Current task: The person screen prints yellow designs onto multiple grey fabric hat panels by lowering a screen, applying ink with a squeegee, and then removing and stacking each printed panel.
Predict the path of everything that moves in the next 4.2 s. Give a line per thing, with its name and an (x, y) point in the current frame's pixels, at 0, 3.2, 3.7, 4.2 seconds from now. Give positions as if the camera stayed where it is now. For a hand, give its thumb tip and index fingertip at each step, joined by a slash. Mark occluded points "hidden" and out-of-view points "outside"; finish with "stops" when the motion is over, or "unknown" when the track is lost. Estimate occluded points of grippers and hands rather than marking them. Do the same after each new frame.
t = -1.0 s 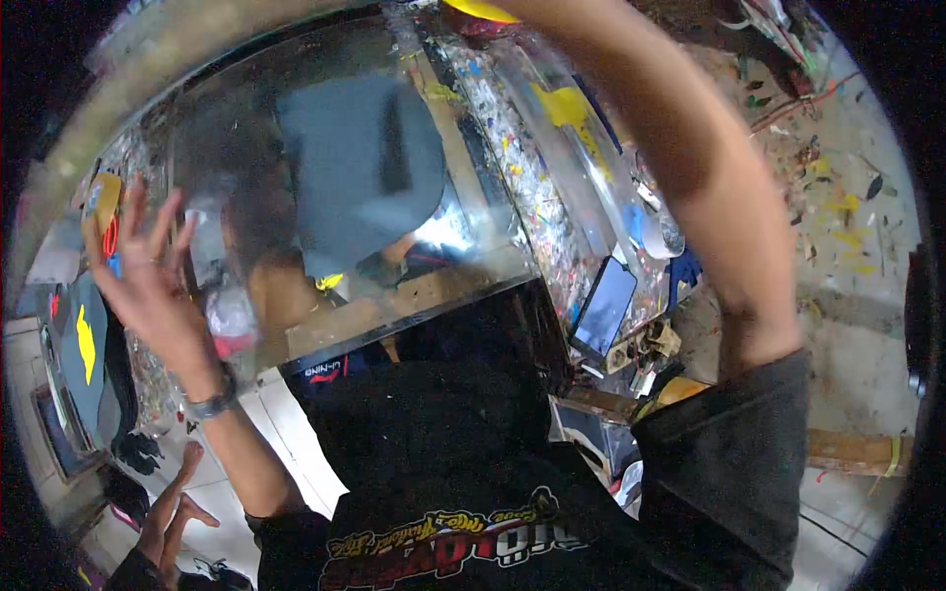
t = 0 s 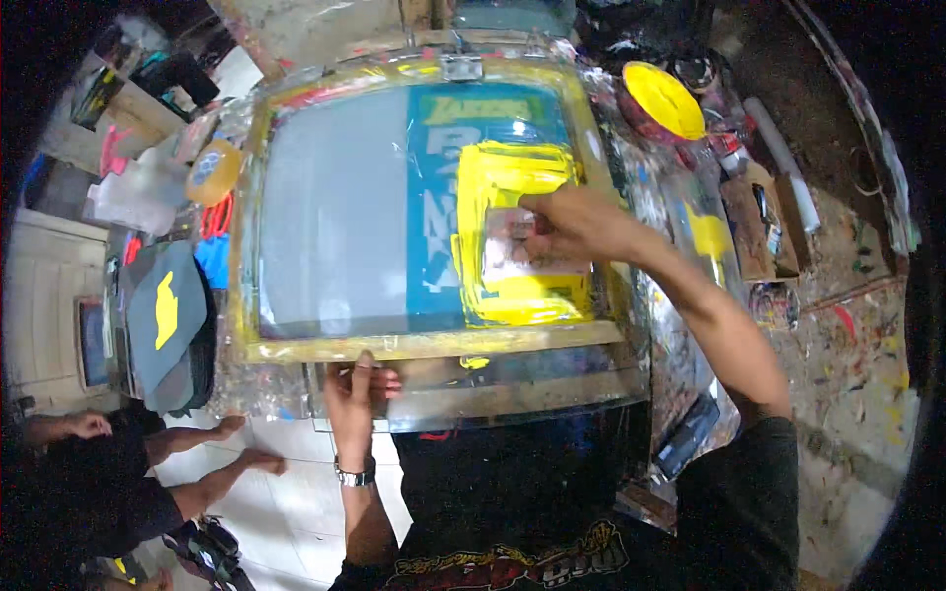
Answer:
wooden screen printing frame: (426, 210) (435, 57) (430, 209) (423, 203)
small squeegee: (525, 236) hidden (491, 270) (498, 166)
left hand: (363, 356)/(363, 357) (473, 346)/(435, 277) (360, 348)/(370, 352) (371, 353)/(368, 354)
right hand: (523, 238)/(531, 209) outside (521, 298)/(526, 279) (512, 180)/(526, 165)

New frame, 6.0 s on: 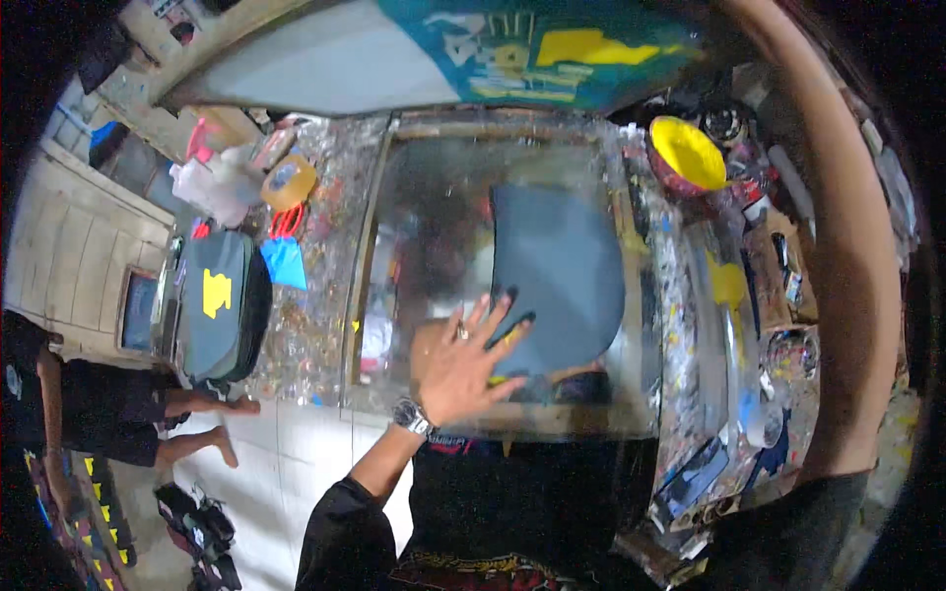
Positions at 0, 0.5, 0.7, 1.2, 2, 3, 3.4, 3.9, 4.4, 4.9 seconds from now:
wooden screen printing frame: (436, 44) (515, 101) (505, 241) (494, 240) (493, 244) (451, 240) (453, 232) (461, 234) (466, 237) (453, 187)
small squeegee: hidden hidden (506, 266) (534, 313) (534, 313) (546, 314) (549, 236) (543, 320) (554, 301) (563, 232)
left hand: (506, 365)/(504, 310) (445, 319)/(406, 255) (342, 309)/(359, 291) (387, 345)/(393, 350) (383, 346)/(392, 351) (408, 370)/(402, 363) (401, 362)/(402, 364) (398, 365)/(397, 370) (396, 361)/(399, 363) (323, 297)/(333, 291)
right hand: outside (518, 74)/(588, 74) (538, 296)/(589, 276) (681, 496)/(699, 488) (693, 508)/(717, 500) (539, 323)/(558, 306) (550, 242)/(558, 226) (547, 297)/(551, 279) (558, 298)/(566, 281) (551, 239)/(617, 219)

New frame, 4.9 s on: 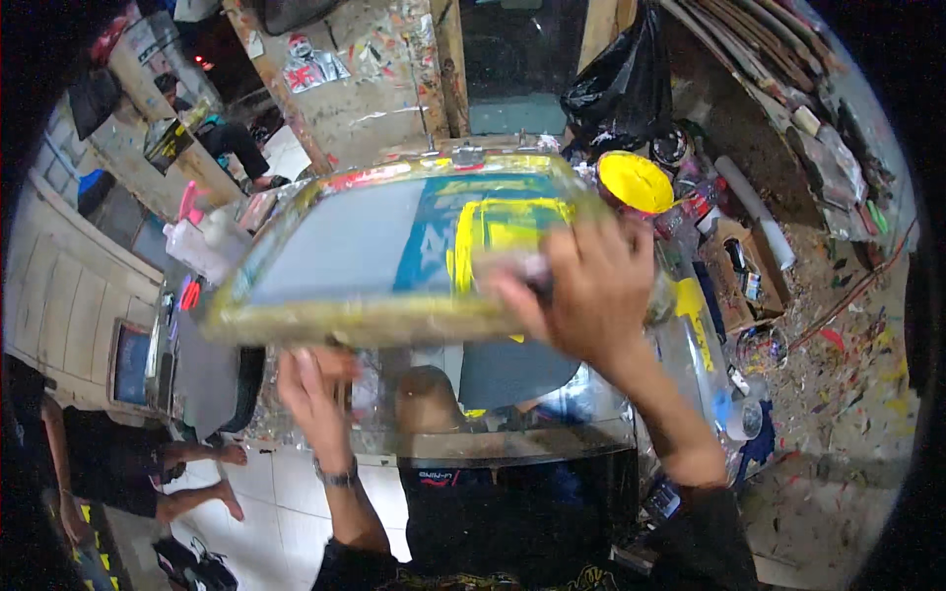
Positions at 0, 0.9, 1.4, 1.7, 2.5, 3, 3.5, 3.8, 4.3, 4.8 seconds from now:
wooden screen printing frame: (414, 244) (394, 101) (373, 122) (392, 93) (405, 282) (431, 283) (437, 287) (436, 278) (426, 131) (411, 117)
small squeegee: (517, 272) hidden hidden hidden (527, 304) (520, 272) (518, 382) (511, 359) (468, 34) hidden
grey fabric hat panel: (517, 369) (353, 416) (215, 355) (215, 355) (215, 355) (215, 355) hidden hidden hidden hidden
grey fabric hat panel: hidden (518, 318) (518, 318) (518, 318) hidden hidden hidden hidden (499, 319) (181, 378)
left hand: (309, 348)/(317, 343) (303, 449)/(305, 443) (426, 398)/(401, 343) (495, 410)/(492, 365) (404, 371)/(414, 373) (408, 399)/(408, 408) (403, 401)/(406, 412) (383, 395)/(386, 399) (450, 282)/(424, 270) (161, 405)/(153, 413)
right hand: (499, 281)/(555, 255) outside outside outside (511, 329)/(533, 307) (526, 274)/(528, 261) (534, 381)/(534, 368) (510, 370)/(541, 348) (464, 25)/(547, 59) unknown

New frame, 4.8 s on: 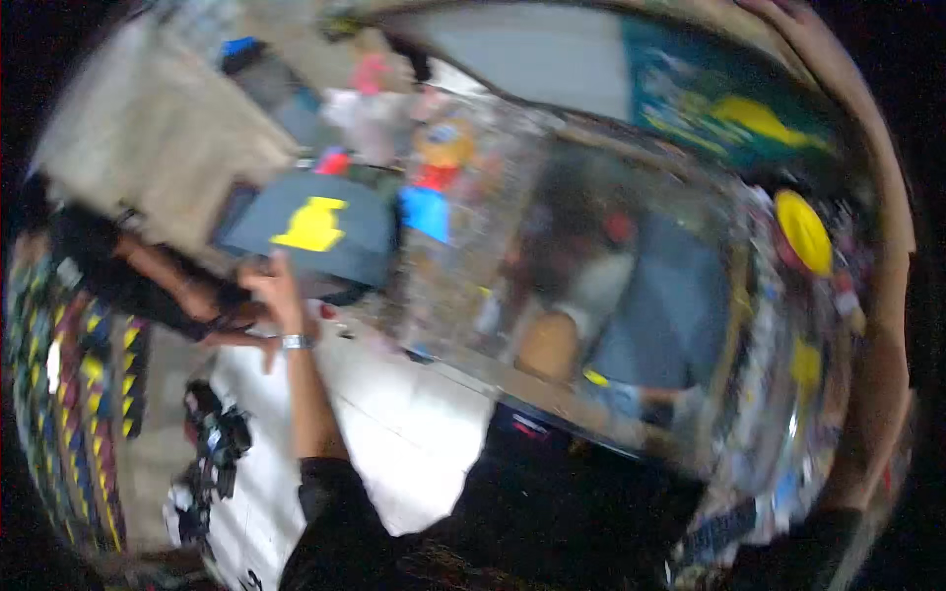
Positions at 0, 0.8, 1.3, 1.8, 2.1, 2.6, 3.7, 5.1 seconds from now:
wooden screen printing frame: (679, 73) (650, 52) (664, 133) (617, 238) (607, 235) (618, 244) (635, 225) hidden
small squeegee: hidden hidden (751, 103) (659, 347) (679, 256) (695, 235) (679, 335) hidden
grey fabric hat panel: (313, 229) (340, 234) stops
left hand: (282, 247)/(267, 253) (630, 389)/(638, 337) (610, 321)/(585, 249) (537, 327)/(536, 340) (533, 331)/(532, 339) (528, 332)/(525, 345) (509, 307)/(514, 315) (616, 386)/(635, 338)

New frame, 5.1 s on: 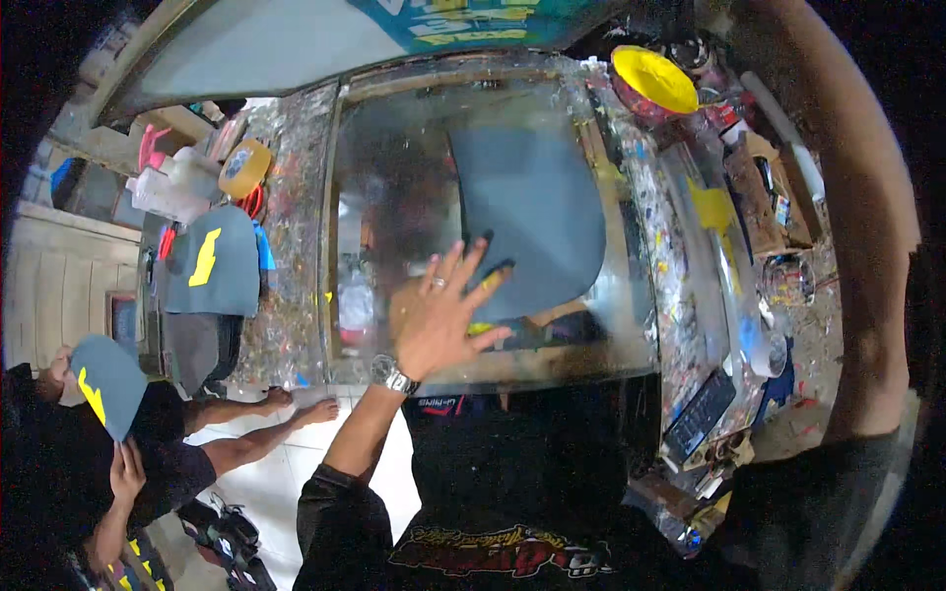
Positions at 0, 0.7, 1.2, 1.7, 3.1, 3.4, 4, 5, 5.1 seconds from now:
wooden screen printing frame: hidden hidden (434, 182) (436, 178) outside (380, 16) (351, 2) (436, 186) (438, 185)
small squeegee: hidden hidden (524, 218) (518, 146) hidden hidden hidden (542, 278) (542, 278)
grey fabric hat panel: (528, 219) (528, 219) (528, 219) hidden (259, 256) (169, 278) stops
left hand: (503, 328)/(499, 270) (480, 322)/(492, 273) (355, 291)/(371, 298) (399, 316)/(412, 330) (205, 294)/(208, 303) (216, 297)/(188, 304) (510, 325)/(503, 265) (400, 317)/(412, 323) (401, 322)/(411, 329)

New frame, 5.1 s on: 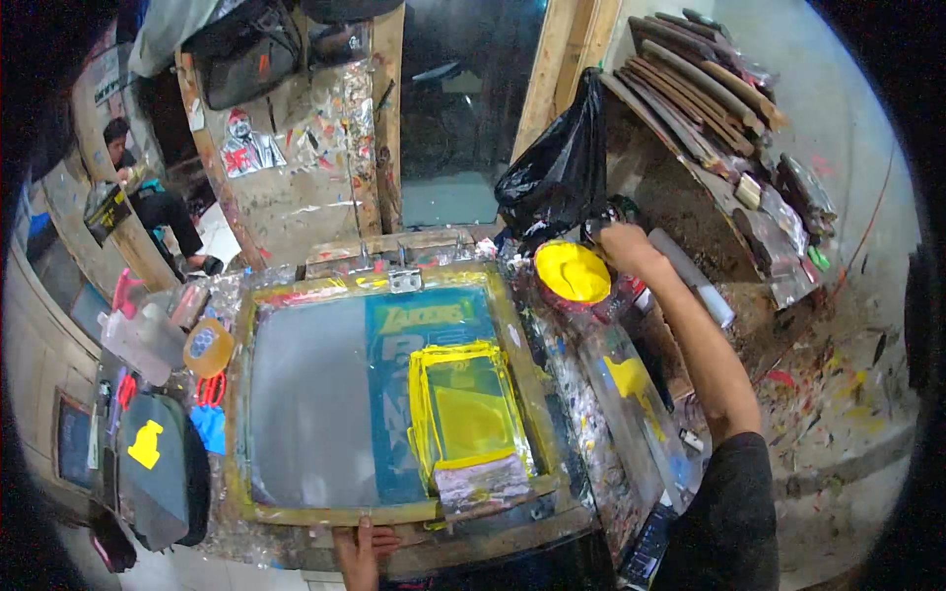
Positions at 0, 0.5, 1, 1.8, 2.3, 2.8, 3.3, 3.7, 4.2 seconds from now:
small squeegee: (480, 485) (480, 485) (480, 485) (480, 485) (480, 485) (480, 485) (480, 485) (461, 455) (457, 405)
spoon coated in yellow ink: hidden (601, 281) (594, 276) (591, 283) (532, 309) (521, 406) (589, 284) hidden hidden
left hand: (360, 518)/(368, 522) (362, 521)/(366, 521) (368, 513)/(368, 513) (367, 512)/(373, 515) (365, 513)/(373, 517) (371, 511)/(371, 510) (366, 512)/(367, 518) (382, 531)/(337, 498) (379, 536)/(343, 478)
right hand: (601, 256)/(606, 250) (600, 290)/(601, 292) (594, 279)/(599, 284) (591, 280)/(587, 284) (559, 329)/(556, 339) (548, 407)/(546, 419) (584, 293)/(598, 291) (467, 473)/(480, 448) (479, 407)/(475, 396)

